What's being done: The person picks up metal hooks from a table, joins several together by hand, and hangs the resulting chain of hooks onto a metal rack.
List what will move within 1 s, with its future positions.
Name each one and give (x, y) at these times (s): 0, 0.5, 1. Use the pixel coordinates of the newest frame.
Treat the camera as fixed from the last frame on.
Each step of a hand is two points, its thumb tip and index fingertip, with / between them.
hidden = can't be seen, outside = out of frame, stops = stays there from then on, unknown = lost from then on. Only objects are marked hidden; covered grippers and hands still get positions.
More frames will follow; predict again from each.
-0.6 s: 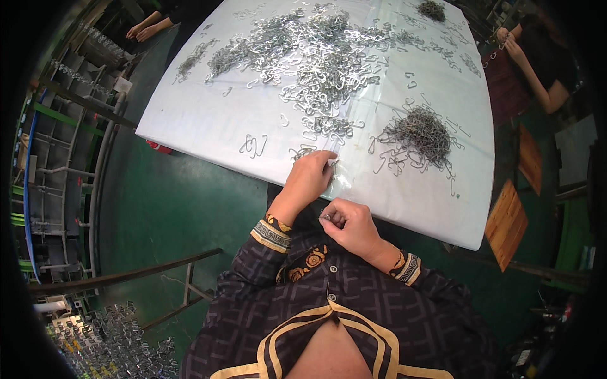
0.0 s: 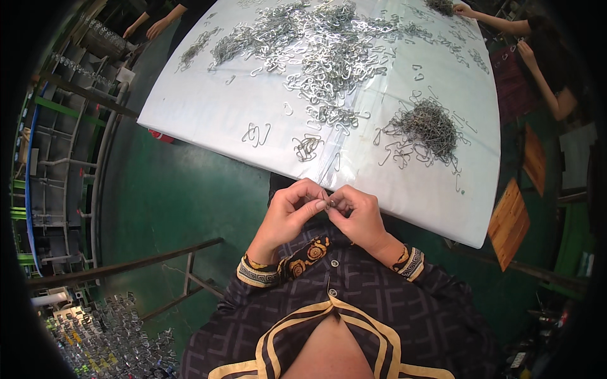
left hand: (324, 203)/(324, 202) (311, 198)/(315, 195) (313, 198)/(317, 196)
right hand: (327, 207)/(334, 204) (347, 173)/(350, 163) (366, 121)/(370, 117)

